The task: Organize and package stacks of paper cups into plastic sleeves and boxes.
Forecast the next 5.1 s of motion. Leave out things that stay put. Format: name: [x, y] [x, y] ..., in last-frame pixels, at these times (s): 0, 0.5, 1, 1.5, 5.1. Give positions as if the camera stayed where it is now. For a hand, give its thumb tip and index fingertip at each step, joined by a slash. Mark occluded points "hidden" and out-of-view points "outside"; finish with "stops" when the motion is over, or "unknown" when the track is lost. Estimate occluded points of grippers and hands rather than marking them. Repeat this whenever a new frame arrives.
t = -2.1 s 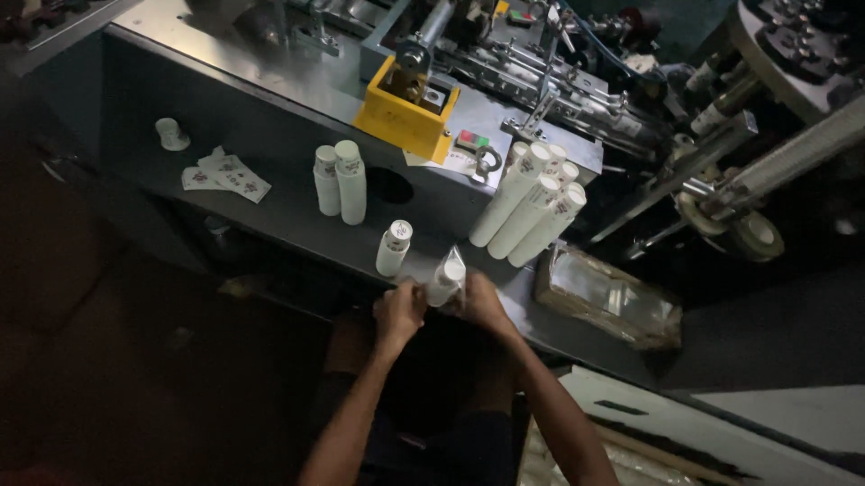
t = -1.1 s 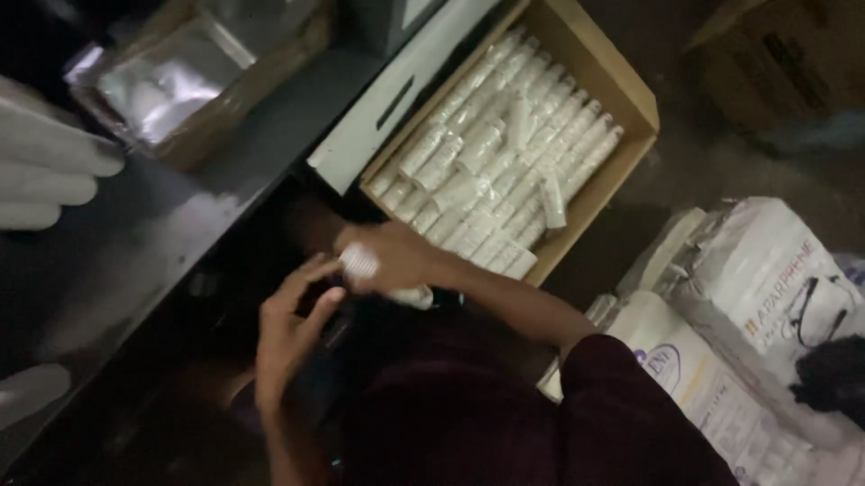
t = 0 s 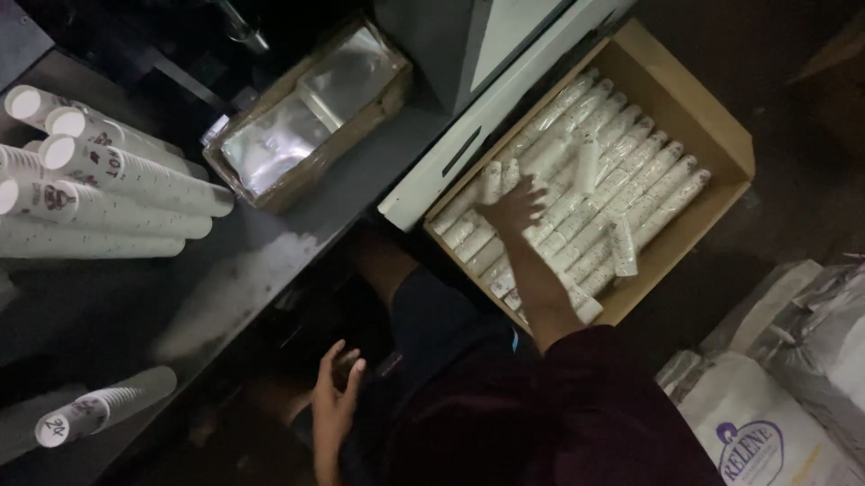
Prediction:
short cup stack in plastic sleeve: [492, 184] [489, 234] [487, 212] hidden hidden
short cup stack in plastic sleeve: [546, 157] [546, 157] [532, 142] [470, 182] hidden
left hand: [359, 359]/[339, 340] [377, 333]/[356, 310] [374, 345]/[360, 330] [381, 339]/[364, 321] unknown
right hand: [475, 201]/[541, 182] [508, 232]/[484, 221] [516, 175]/[512, 156] [473, 184]/[497, 171] unknown

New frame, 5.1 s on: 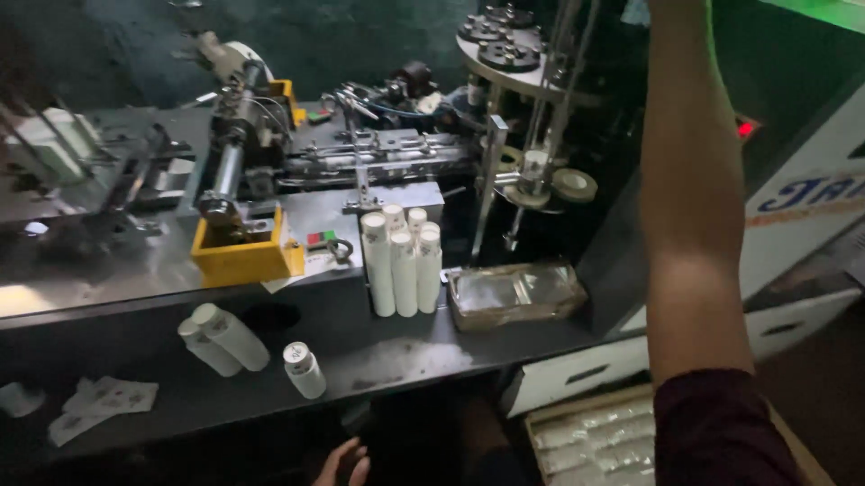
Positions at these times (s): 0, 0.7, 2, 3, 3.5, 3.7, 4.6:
long stack of white paper cups: hidden [375, 359] [346, 319] [336, 312] [377, 339] [391, 345] [356, 339]
short stack of white paper cups: hidden hidden [343, 402] [371, 378] [335, 343] stops
right hand: [568, 21]/outside [482, 289]/[475, 265] [342, 355]/[333, 327] [335, 344]/[333, 328] [369, 372]/[365, 337] [379, 385]/[375, 347] [363, 337]/[357, 310]

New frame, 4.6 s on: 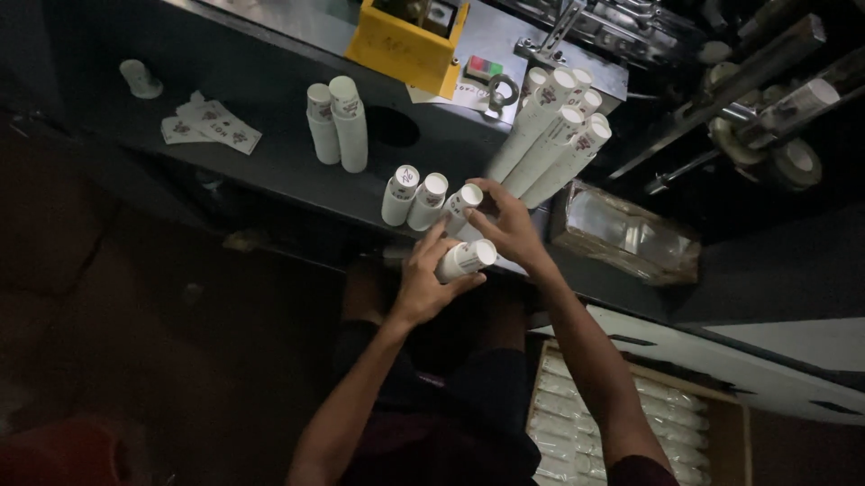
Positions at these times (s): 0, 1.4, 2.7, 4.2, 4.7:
short stack of white paper cups: [466, 259] [496, 225] [496, 225] [514, 208] [497, 214]
left hand: [483, 283]/[467, 249] [468, 282]/[460, 246] [472, 279]/[460, 254] [458, 282]/[444, 255] [452, 272]/[444, 244]
right hand: [467, 214]/[471, 183] [495, 253]/[513, 216] [518, 248]/[537, 223] [483, 231]/[506, 216] [475, 237]/[497, 199]

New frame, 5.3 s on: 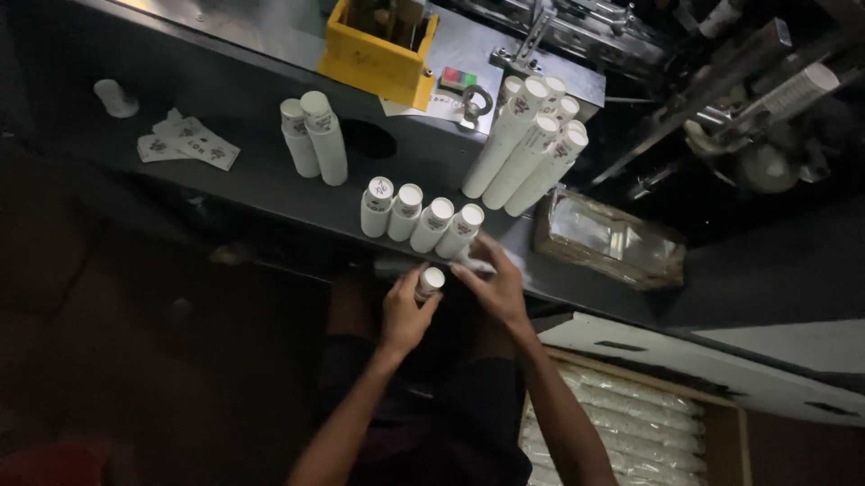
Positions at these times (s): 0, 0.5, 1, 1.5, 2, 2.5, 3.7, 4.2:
taller medium stack of paper cups: [326, 139] [326, 139] [325, 179] [508, 295] [498, 234] [501, 236] [486, 237] [486, 237]
short stack of white paper cups: hidden hidden hidden hidden [458, 289] [489, 287] [513, 281] [510, 284]
left hand: [441, 296]/[429, 264] [345, 192]/[321, 173] [348, 222]/[333, 206] [474, 311]/[475, 273] [473, 306]/[459, 272] [504, 307]/[493, 267] [493, 312]/[486, 259] [491, 312]/[489, 269]
right hand: [452, 274]/[469, 238] [479, 262]/[492, 238] [496, 281]/[516, 256] [482, 313]/[490, 284] [484, 250]/[502, 222] [498, 241]/[510, 217] [502, 302]/[504, 274] [511, 294]/[508, 272]

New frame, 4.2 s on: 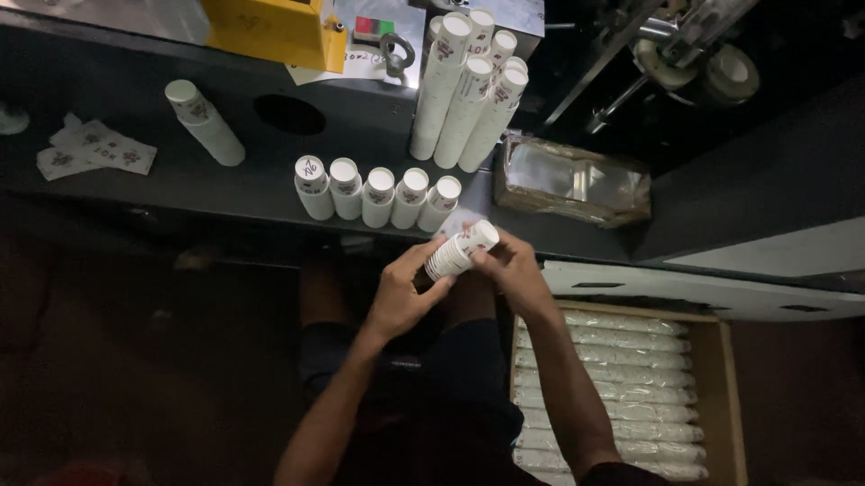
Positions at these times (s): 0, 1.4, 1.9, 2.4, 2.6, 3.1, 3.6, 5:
medium stack of paper cups: [205, 123] [205, 123] [205, 123] [276, 193] [459, 277] [446, 274] [477, 265] [472, 267]
short stack of white paper cups: [461, 250] [459, 265] [466, 219] [478, 213] [478, 213] [480, 215] [475, 206] [466, 210]
left hand: [450, 279]/[442, 235] [453, 291]/[441, 244] [249, 168]/[200, 152] [307, 219]/[279, 195] [429, 291]/[423, 256] [458, 292]/[439, 260] [489, 285]/[475, 246] [481, 288]/[468, 256]
right hand: [468, 257]/[464, 234] [450, 288]/[452, 256] [455, 234]/[470, 213] [481, 257]/[496, 227] [449, 296]/[460, 253] [469, 226]/[480, 204] [473, 220]/[480, 179] [480, 235]/[494, 203]

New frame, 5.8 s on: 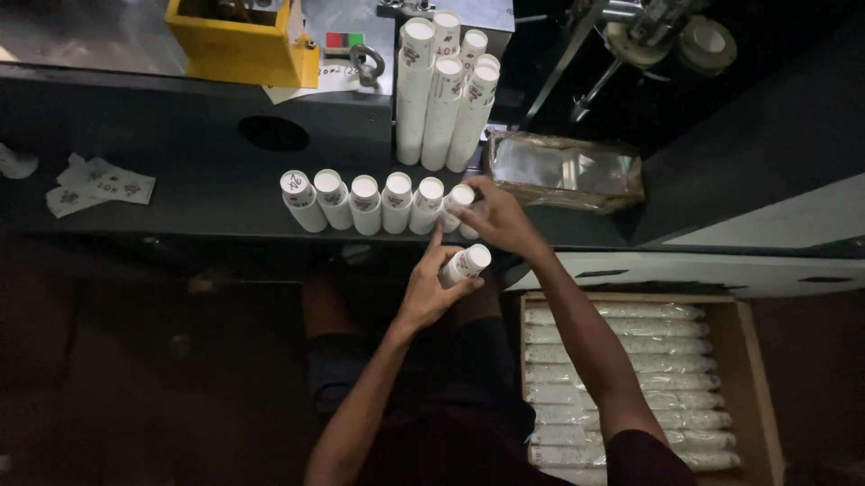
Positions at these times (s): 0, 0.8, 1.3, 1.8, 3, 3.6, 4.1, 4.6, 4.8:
medium stack of paper cups: [464, 265] [431, 267] [402, 276] [321, 268] [443, 264] [440, 272] [222, 159] stops
stack of white printed paper cups: hidden hidden outside hidden [516, 210] [472, 197] stops
clear plastic sleeve: hidden hidden hidden hidden hidden hidden hidden [500, 199] [484, 248]
left hand: [480, 283]/[466, 255] [445, 290]/[429, 270] [415, 300]/[397, 274] [361, 280]/[331, 242] [458, 283]/[448, 258] [459, 295]/[447, 263] [253, 175]/[226, 164] [428, 289]/[375, 231] [443, 255]/[441, 246]
right hand: [454, 213]/[459, 185] [454, 213]/[455, 184] outside [484, 78]/[477, 11] [487, 251]/[493, 224] [468, 225]/[488, 187] [540, 141]/[542, 134] [527, 209]/[522, 201] [493, 254]/[488, 239]

